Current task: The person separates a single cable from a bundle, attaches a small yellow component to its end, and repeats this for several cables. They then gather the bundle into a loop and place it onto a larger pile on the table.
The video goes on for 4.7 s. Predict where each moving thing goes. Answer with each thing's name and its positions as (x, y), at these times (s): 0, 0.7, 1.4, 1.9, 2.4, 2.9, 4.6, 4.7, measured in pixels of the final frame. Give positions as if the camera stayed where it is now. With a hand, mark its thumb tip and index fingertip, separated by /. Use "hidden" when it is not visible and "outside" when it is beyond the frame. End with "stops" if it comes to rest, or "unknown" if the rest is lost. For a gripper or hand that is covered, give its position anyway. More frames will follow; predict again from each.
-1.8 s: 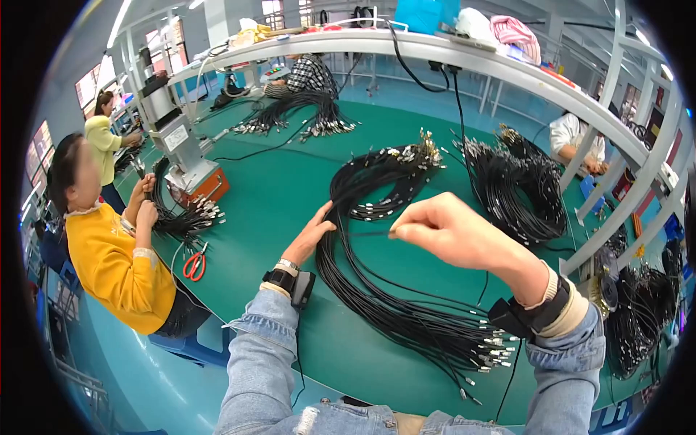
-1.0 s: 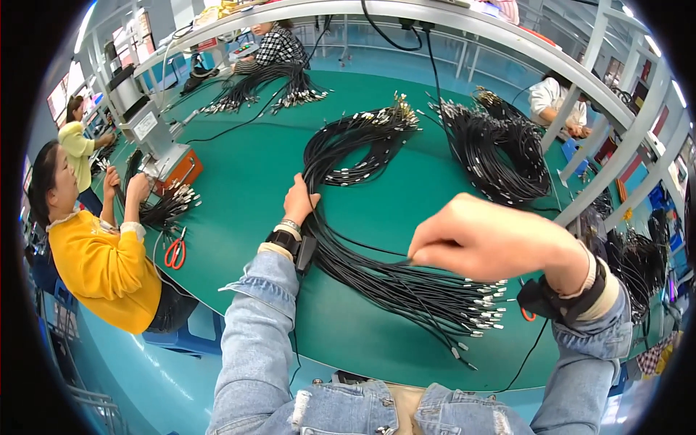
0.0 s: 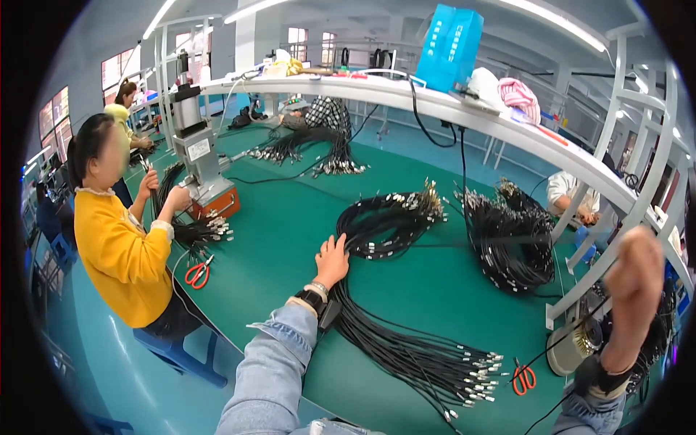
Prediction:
single black cable: (533, 239) (572, 257) (589, 173) (606, 191) (595, 262) (523, 346) (359, 286) (353, 291)
left hand: (345, 258)/(342, 238) (390, 271)/(394, 260) (420, 211)/(422, 202) (425, 401)/(443, 395) (414, 357)/(422, 358) (378, 309)/(382, 307) (423, 298)/(429, 294) (415, 324)/(422, 320)
right hand: (632, 244)/(618, 246) (657, 222)/(641, 225) (662, 237)/(653, 248) (617, 205)/(609, 192) (604, 272)/(599, 263) (508, 385)/(509, 394) (440, 345)/(441, 348) (440, 342)/(440, 345)

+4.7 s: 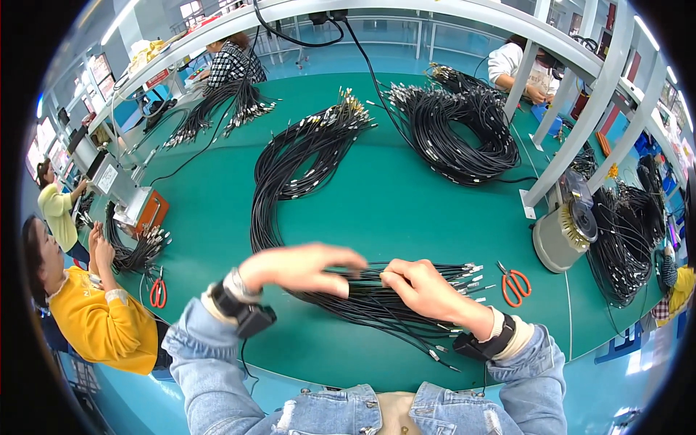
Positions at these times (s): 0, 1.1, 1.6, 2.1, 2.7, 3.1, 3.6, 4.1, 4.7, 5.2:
single black cable: (261, 256) (242, 283) (262, 274) (272, 271) (282, 269) (279, 269) (283, 268) (276, 277) (276, 296) (266, 224)
left hand: (343, 270)/(353, 261) (428, 317)/(430, 305) (434, 309)/(437, 299) (435, 310)/(436, 304) (438, 310)/(438, 302) (439, 311)/(440, 302) (440, 312)/(444, 302) (435, 319)/(441, 298) (266, 237)/(263, 230) (238, 157)/(233, 152)
right hand: (384, 282)/(388, 283) (443, 310)/(439, 297) (454, 300)/(446, 299) (451, 302)/(448, 307) (453, 301)/(451, 308) (453, 303)/(450, 310) (455, 302)/(448, 313) (468, 295)/(462, 305) (511, 309)/(508, 316) (479, 305)/(475, 311)

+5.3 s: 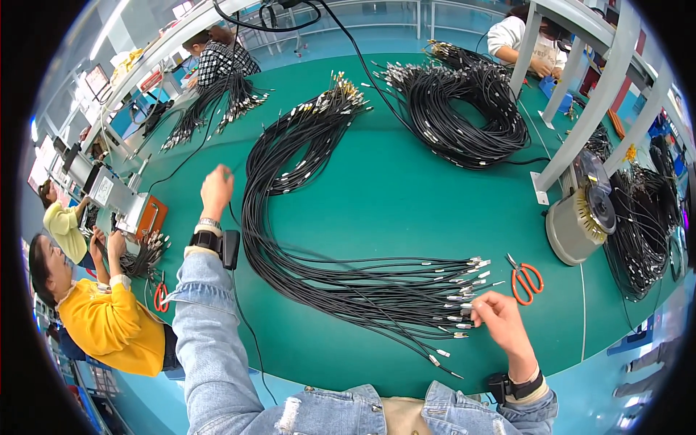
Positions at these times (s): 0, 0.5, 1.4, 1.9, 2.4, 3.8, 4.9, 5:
bundle of black cables: (275, 270) (275, 270) (290, 263) (290, 258) (279, 271) (232, 86) hidden (39, 195)
single black cable: (250, 234) (265, 249) hidden hidden hidden hidden hidden hidden
left hand: (232, 174)/(225, 170) (256, 212)/(238, 191) (353, 319)/(361, 285) (336, 305)/(342, 271) (255, 206)/(233, 202) (248, 136)/(276, 142) (140, 273)/(79, 118) (114, 289)/(127, 72)
right hand: (478, 305)/(473, 311) (472, 326)/(468, 333) (477, 295)/(477, 286) (474, 305)/(475, 289) (401, 334)/(395, 282) (319, 143)/(321, 140) unknown

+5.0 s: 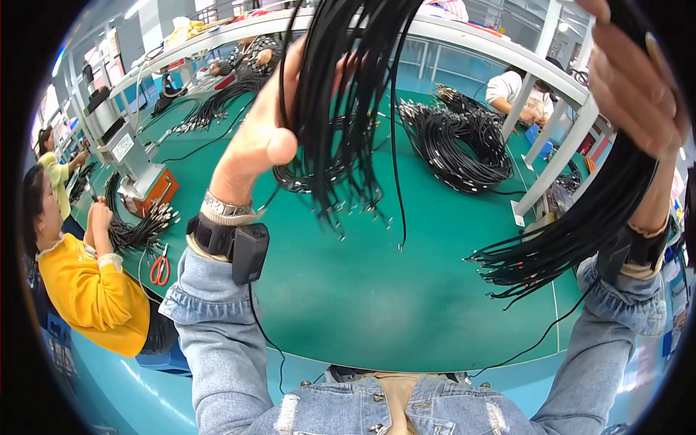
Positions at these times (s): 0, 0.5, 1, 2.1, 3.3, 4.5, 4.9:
bundle of black cables: (348, 54) (416, 94) (383, 32) (390, 118) (350, 171) stops
left hand: (322, 162)/(334, 38) (322, 231)/(340, 220) (301, 214)/(293, 186) (314, 223)/(323, 218) (326, 220)/(329, 225) (337, 231)/(335, 232) (338, 233)/(333, 236)

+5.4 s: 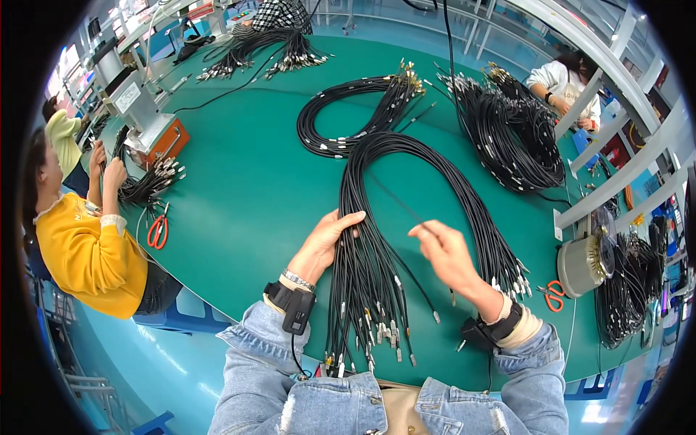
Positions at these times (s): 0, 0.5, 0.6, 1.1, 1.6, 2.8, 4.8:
small bunch of black cables: hidden hidden hidden hidden hidden (397, 218) (385, 235)
left hand: (362, 212)/(359, 215) (350, 196)/(365, 203) (351, 196)/(366, 203) (359, 202)/(367, 205) (366, 206)/(367, 210) (350, 201)/(356, 206) (344, 201)/(329, 188)
right hand: (423, 230)/(417, 236) (431, 239)/(420, 247) (405, 261)/(399, 266) (375, 282)/(388, 280) (388, 263)/(401, 267) (415, 254)/(422, 263) (399, 262)/(401, 265)

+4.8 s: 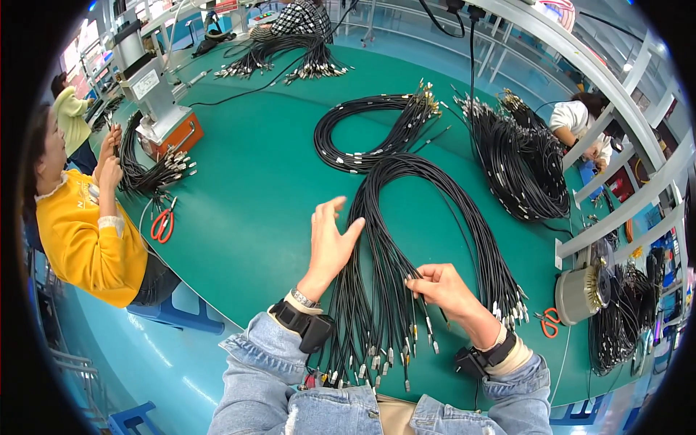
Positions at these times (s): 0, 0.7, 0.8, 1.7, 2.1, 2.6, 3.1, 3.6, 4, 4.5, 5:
bundle of black cables: (391, 166) (391, 166) (391, 166) (391, 166) (391, 166) (391, 166) (391, 166) (391, 166) (391, 166) (413, 163) (416, 169)
small bunch of black cables: (397, 256) (394, 238) (408, 215) (369, 229) (358, 199) (354, 210) (353, 207) (363, 230) (364, 237) (363, 230) (362, 185)
small bunch of black cables: hidden hidden hidden hidden hidden hidden hidden hidden hidden (386, 233) (450, 205)
left hand: (359, 218)/(345, 204) (361, 211)/(362, 203) (363, 206)/(364, 198) (365, 179)/(383, 183) (360, 184)/(374, 188) (363, 199)/(373, 202) (364, 198)/(373, 199) (381, 206)/(384, 215) (381, 221)/(380, 225) (373, 219)/(378, 220) (363, 174)/(376, 178)
right hand: (409, 283)/(410, 286) (419, 268)/(412, 266) (430, 262)/(422, 259) (385, 259)/(378, 267) (411, 326)/(411, 324) (402, 326)/(403, 320) (416, 310)/(420, 317) (406, 311)/(408, 313) (399, 307)/(401, 306) (383, 228)/(391, 223) (458, 229)/(444, 235)

